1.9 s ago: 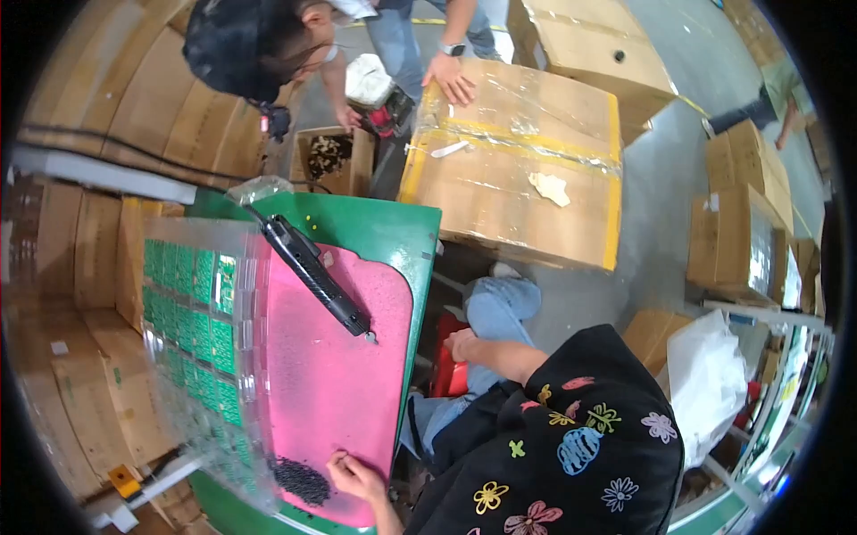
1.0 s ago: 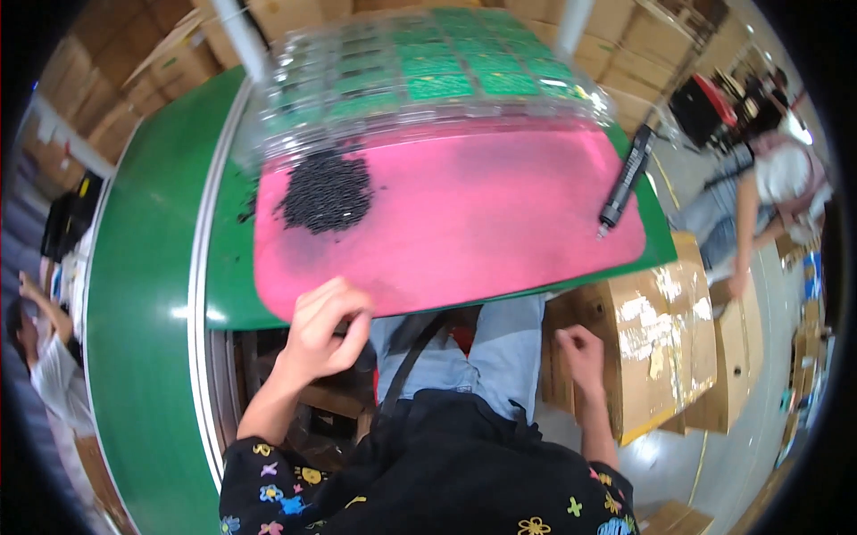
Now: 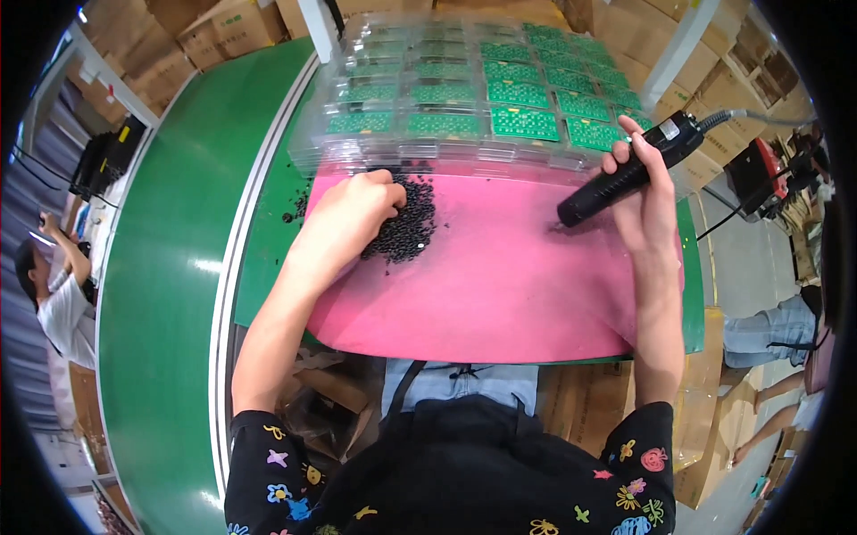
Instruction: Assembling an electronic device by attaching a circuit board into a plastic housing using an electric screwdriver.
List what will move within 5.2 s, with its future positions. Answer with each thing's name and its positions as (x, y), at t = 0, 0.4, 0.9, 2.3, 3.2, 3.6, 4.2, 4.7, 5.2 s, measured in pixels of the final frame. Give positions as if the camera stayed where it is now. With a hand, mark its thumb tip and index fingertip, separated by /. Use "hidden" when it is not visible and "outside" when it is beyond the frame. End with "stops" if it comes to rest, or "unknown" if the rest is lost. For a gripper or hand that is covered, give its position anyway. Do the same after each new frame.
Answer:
black electric screwdriver: (632, 170) (627, 200) (631, 209) (633, 215) (637, 227) (647, 225) (634, 225) (647, 232) (660, 219)
small black screw: hidden (535, 221) (534, 239) (522, 251) hidden hidden hidden hidden hidden
left hand: (390, 212)/(395, 202) (530, 225)/(532, 215) (528, 242)/(532, 233) (521, 257)/(517, 245) (520, 285)/(528, 250) (520, 287)/(527, 254) (529, 275)/(529, 256) (531, 269)/(525, 256) (528, 289)/(534, 253)
right hand: (641, 133)/(620, 121) (659, 163)/(634, 156) (677, 176)/(650, 161) (683, 195)/(647, 165) (668, 222)/(620, 204) (676, 224)/(633, 191) (675, 220)/(642, 183) (701, 228)/(670, 189) (675, 213)/(650, 182)

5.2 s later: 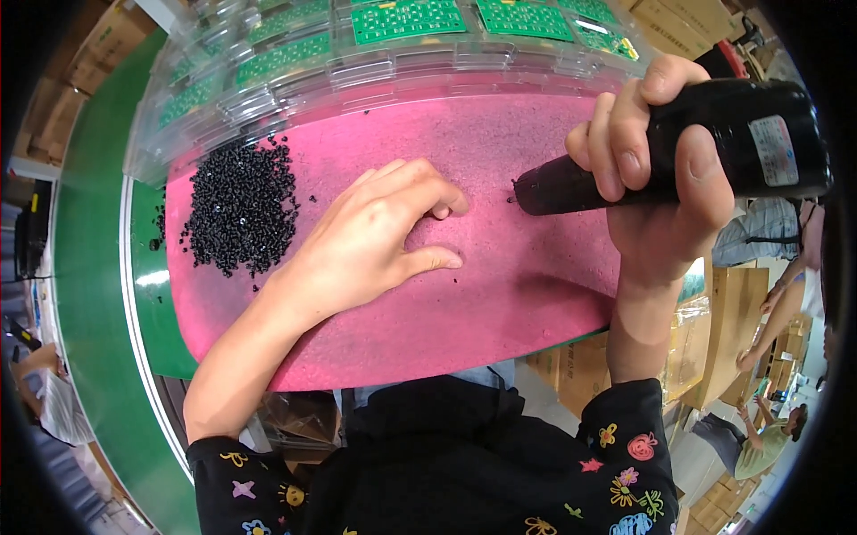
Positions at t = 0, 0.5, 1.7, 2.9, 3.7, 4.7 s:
black electric screwdriver: (672, 150) (638, 102) (662, 124) (651, 125) (669, 151) (665, 146)
right hand: (714, 146)/(646, 75) (551, 111)/(534, 80) (639, 110)/(585, 47) (628, 104)/(579, 48) (722, 152)/(652, 63) (708, 147)/(640, 59)

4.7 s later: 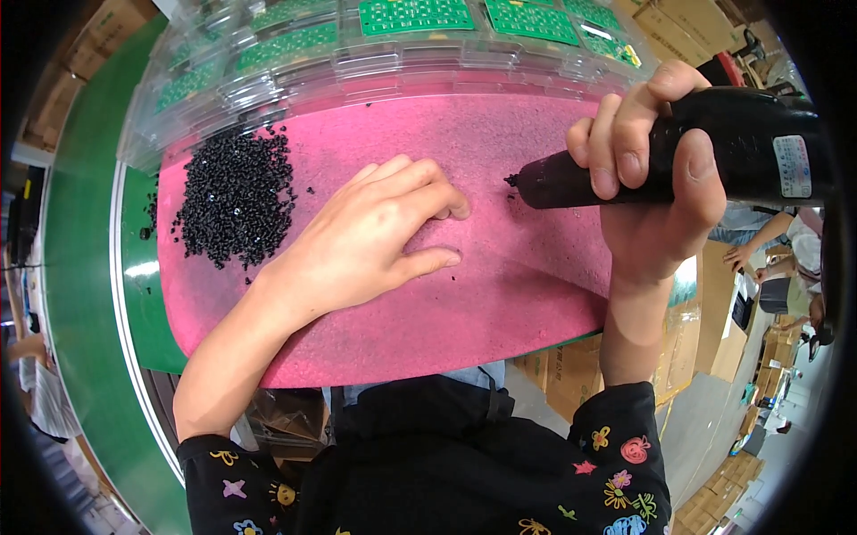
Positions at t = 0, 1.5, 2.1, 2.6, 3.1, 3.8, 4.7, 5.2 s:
black electric screwdriver: (676, 154) (660, 175) (663, 126) (659, 121) (666, 124) (678, 148) (681, 154) (665, 137)
left hand: (445, 260)/(454, 211) (455, 232)/(438, 216) (439, 233)/(449, 189) (442, 230)/(448, 190) unknown
right hand: (717, 158)/(656, 69) (767, 167)/(691, 67) (639, 100)/(609, 53) (576, 108)/(563, 61) (601, 111)/(579, 57) (728, 131)/(677, 59) (711, 142)/(657, 75) (587, 149)/(567, 86)

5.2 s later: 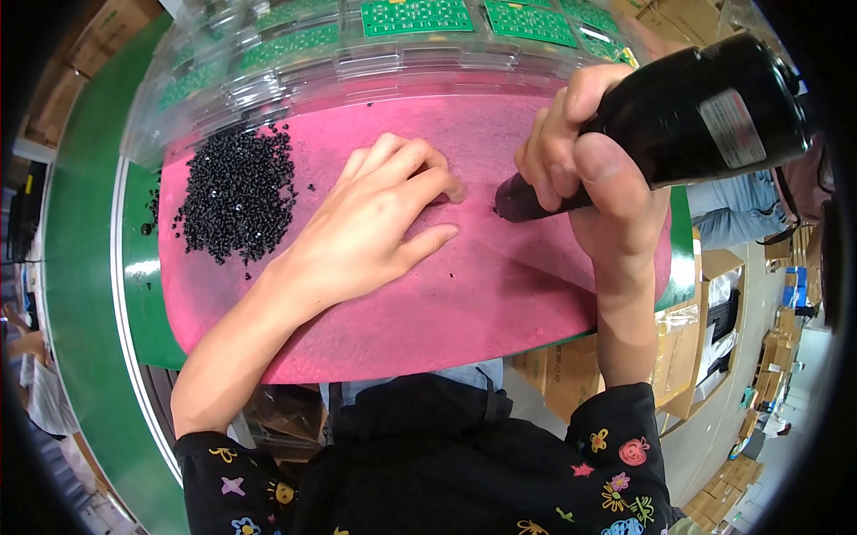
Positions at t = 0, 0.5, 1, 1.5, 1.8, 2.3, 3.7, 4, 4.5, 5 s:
black electric screwdriver: (656, 131) (668, 144) (655, 168) (659, 176) (660, 180) (661, 138) (653, 134) (659, 147) (662, 157) (652, 152)
left hand: (443, 233)/(449, 195) (440, 232)/(448, 195) (453, 233)/(453, 207) (454, 233)/(456, 215) (458, 239)/(454, 221) (446, 230)/(457, 180) unknown
right hand: (580, 143)/(560, 84) (703, 135)/(639, 67) (749, 171)/(690, 85) (754, 188)/(697, 88) (758, 194)/(707, 98) (649, 120)/(612, 68) (768, 198)/(627, 24) (760, 171)/(622, 58) (771, 196)/(657, 59) (762, 196)/(621, 63)

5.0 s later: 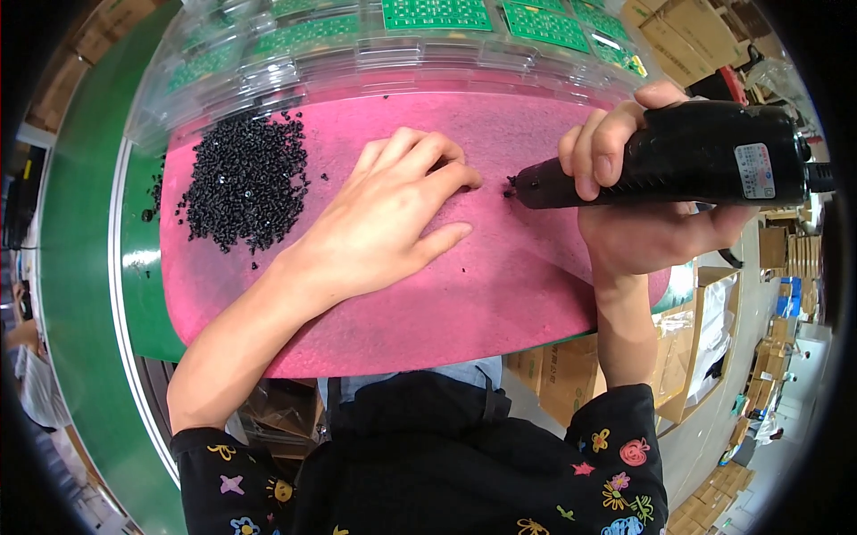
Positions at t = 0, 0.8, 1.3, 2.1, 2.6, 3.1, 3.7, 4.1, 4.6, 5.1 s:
black electric screwdriver: (666, 158) (665, 160) (663, 159) (679, 167) (673, 153) (660, 142) (654, 165) (660, 167) (662, 168) (671, 178)
right hand: (765, 204)/(643, 73) (765, 206)/(643, 73) (767, 206)/(639, 90) (781, 229)/(685, 101) (772, 208)/(664, 86) (759, 180)/(641, 76) (754, 156)/(694, 72) (764, 163)/(700, 71) (760, 160)/(693, 71) (771, 178)/(703, 80)

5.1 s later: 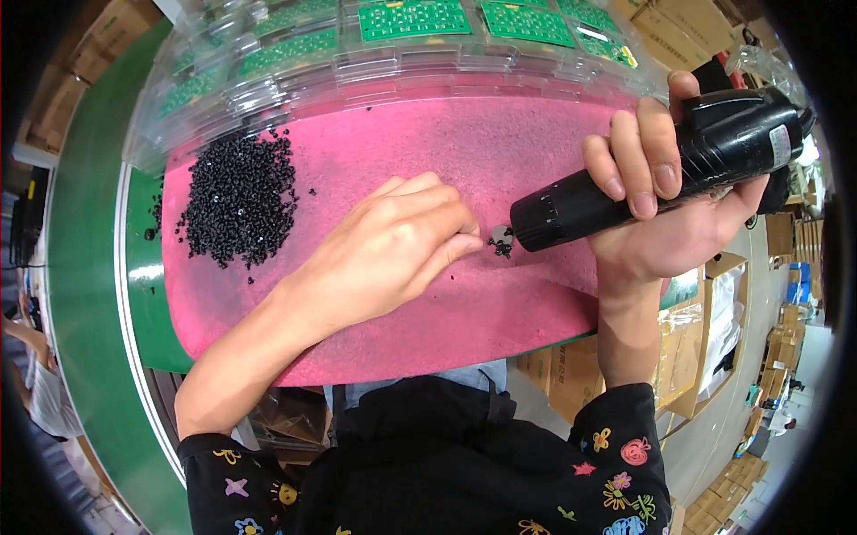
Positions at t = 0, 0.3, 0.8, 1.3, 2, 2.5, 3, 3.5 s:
black electric screwdriver: (659, 171) (657, 172) (654, 182) (666, 151) (652, 142) (666, 174) (657, 163) (637, 107)
left hand: (462, 244)/(456, 229) (470, 259)/(461, 239) (463, 252)/(463, 230) (463, 253)/(460, 164) (458, 250)/(454, 173) (463, 253)/(464, 192) (470, 244)/(463, 218) (446, 217)/(448, 196)
right hand: (768, 164)/(684, 62) (773, 173)/(688, 65) (781, 196)/(686, 77) (786, 214)/(635, 64) (775, 188)/(602, 84) (792, 202)/(711, 93) (763, 156)/(675, 63) (675, 94)/(654, 91)

